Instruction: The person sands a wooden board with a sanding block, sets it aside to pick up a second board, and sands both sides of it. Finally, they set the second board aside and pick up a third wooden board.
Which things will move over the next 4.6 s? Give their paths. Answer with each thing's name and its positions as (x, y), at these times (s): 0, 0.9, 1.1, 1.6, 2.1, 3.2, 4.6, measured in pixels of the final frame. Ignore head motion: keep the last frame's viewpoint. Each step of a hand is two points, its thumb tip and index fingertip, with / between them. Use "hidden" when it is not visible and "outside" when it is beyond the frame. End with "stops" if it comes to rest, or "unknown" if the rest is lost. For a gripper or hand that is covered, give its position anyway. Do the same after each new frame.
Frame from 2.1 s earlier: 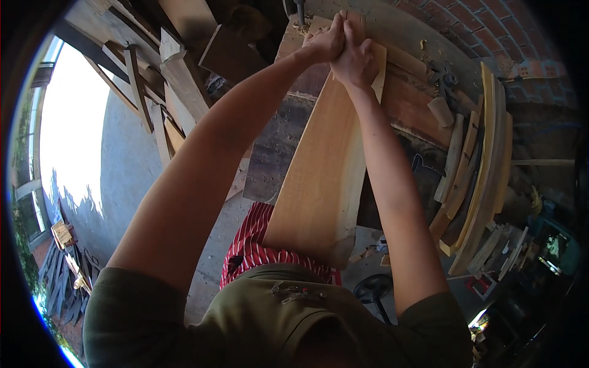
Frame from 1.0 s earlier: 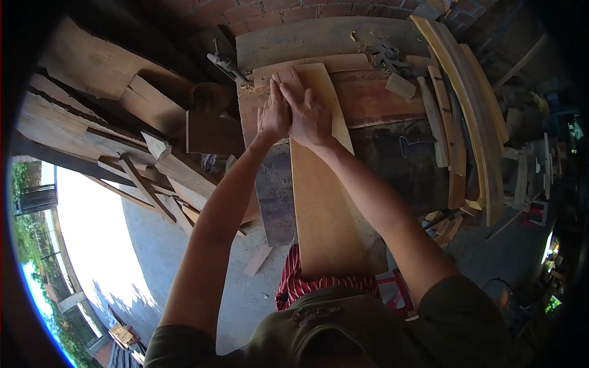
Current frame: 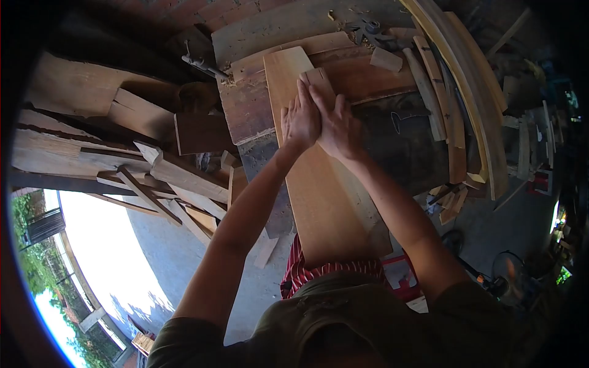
wooden sanding block: (321, 94) (394, 161) (394, 161) (394, 161) (394, 161) (321, 216) (326, 194)
wide tapered light wooden board: (320, 167) (323, 178) (330, 196) (363, 243) (332, 193) (315, 167) (315, 167)
left hand: (316, 103)/(295, 80) (305, 246)/(303, 236) (323, 255)/(324, 251) (332, 277)/(338, 254) (318, 247)/(319, 236) (330, 202)/(305, 180) (332, 189)/(304, 172)
right hand: (318, 121)/(315, 89) (344, 260)/(352, 239) (335, 289)/(336, 271) (398, 296)/(403, 268) (358, 251)/(347, 248) (331, 223)/(332, 198) (333, 213)/(331, 183)

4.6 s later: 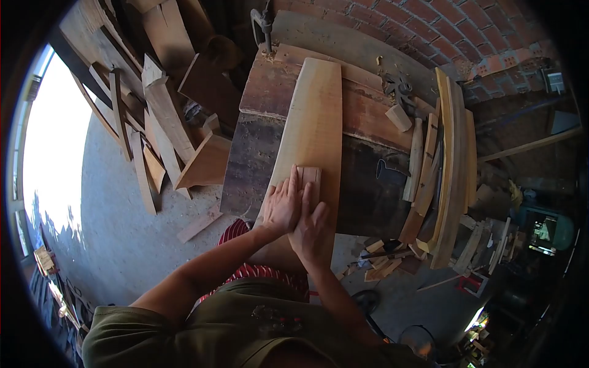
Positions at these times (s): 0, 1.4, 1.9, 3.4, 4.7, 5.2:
wooden sanding block: (307, 190) (307, 69) (292, 160) (317, 188) (298, 105) (308, 112)
left hand: (306, 193)/(289, 166) (304, 72)/(295, 61) (285, 165)/(272, 138) (308, 200)/(300, 169) (294, 114)/(283, 91) (297, 117)/(291, 95)
right hand: (295, 214)/(310, 186) (298, 85)/(307, 60) (287, 175)/(291, 147) (307, 208)/(317, 180) (292, 126)/(296, 95) (295, 129)/(301, 100)

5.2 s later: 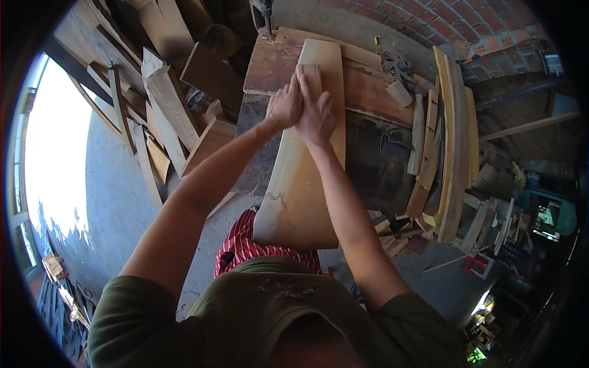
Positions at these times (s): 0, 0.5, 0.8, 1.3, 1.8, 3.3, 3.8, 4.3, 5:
wooden sanding block: (311, 86) (312, 137) (334, 57) (291, 198) (308, 94) (342, 109) (301, 164) (313, 41) (370, 166)
left hand: (300, 94)/(293, 74) (301, 148)/(292, 121) (327, 59)/(318, 52) (281, 212)/(274, 183) (301, 102)/(289, 80) (335, 117)/(326, 90) (294, 177)/(279, 148) (310, 47)/(299, 31) (250, 215)/(244, 190)
right hand: (299, 105)/(304, 77) (303, 153)/(305, 126) (318, 67)/(327, 44) (281, 222)/(283, 196) (299, 110)/(302, 83) (334, 127)/(339, 101) (295, 181)/(291, 153) (307, 50)/(311, 26) (361, 182)/(380, 161)

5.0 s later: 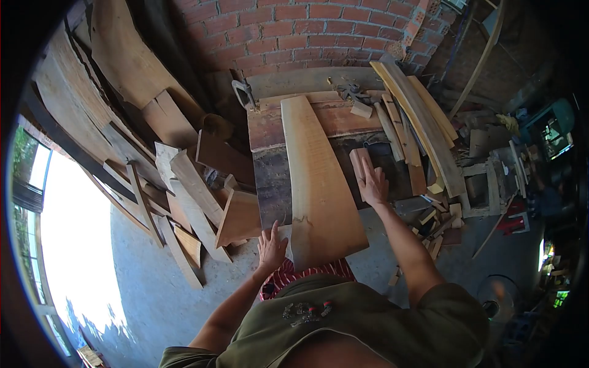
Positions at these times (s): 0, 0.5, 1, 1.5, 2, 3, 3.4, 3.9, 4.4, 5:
wide tapered light wooden board: (318, 182) (315, 185) (303, 199) (416, 167) (419, 132) (426, 112) stops
left hand: (286, 241)/(275, 222) (299, 254)/(294, 247) (286, 261)/(288, 263) (418, 215)/(412, 209) (430, 164)/(424, 162) (284, 322)/(281, 319) (257, 324)/(255, 321) (248, 315)/(245, 311) (229, 312)/(226, 309) (202, 318)/(202, 316)
right hand: (362, 181)/(366, 158) (352, 232)/(363, 223) (341, 261)/(339, 253) (470, 225)/(456, 220) (453, 268)/(445, 265) unknown

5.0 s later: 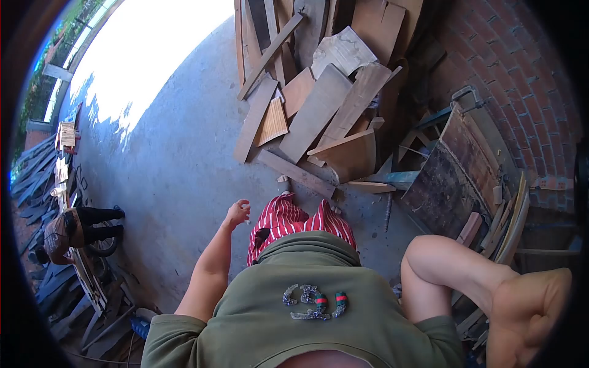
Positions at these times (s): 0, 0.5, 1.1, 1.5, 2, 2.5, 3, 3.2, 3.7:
narrow brown wooden plank: (255, 118) (255, 118) (255, 118) (255, 118) (255, 118) (255, 118) (253, 116) (252, 113) (260, 74)
left hand: (249, 206)/(249, 202) (247, 166)/(249, 165) (268, 180)/(270, 176) (268, 162)/(269, 159) (298, 133)/(299, 132) (277, 107)/(271, 98) (272, 94)/(259, 81) (269, 96)/(258, 78) (272, 69)/(263, 43)

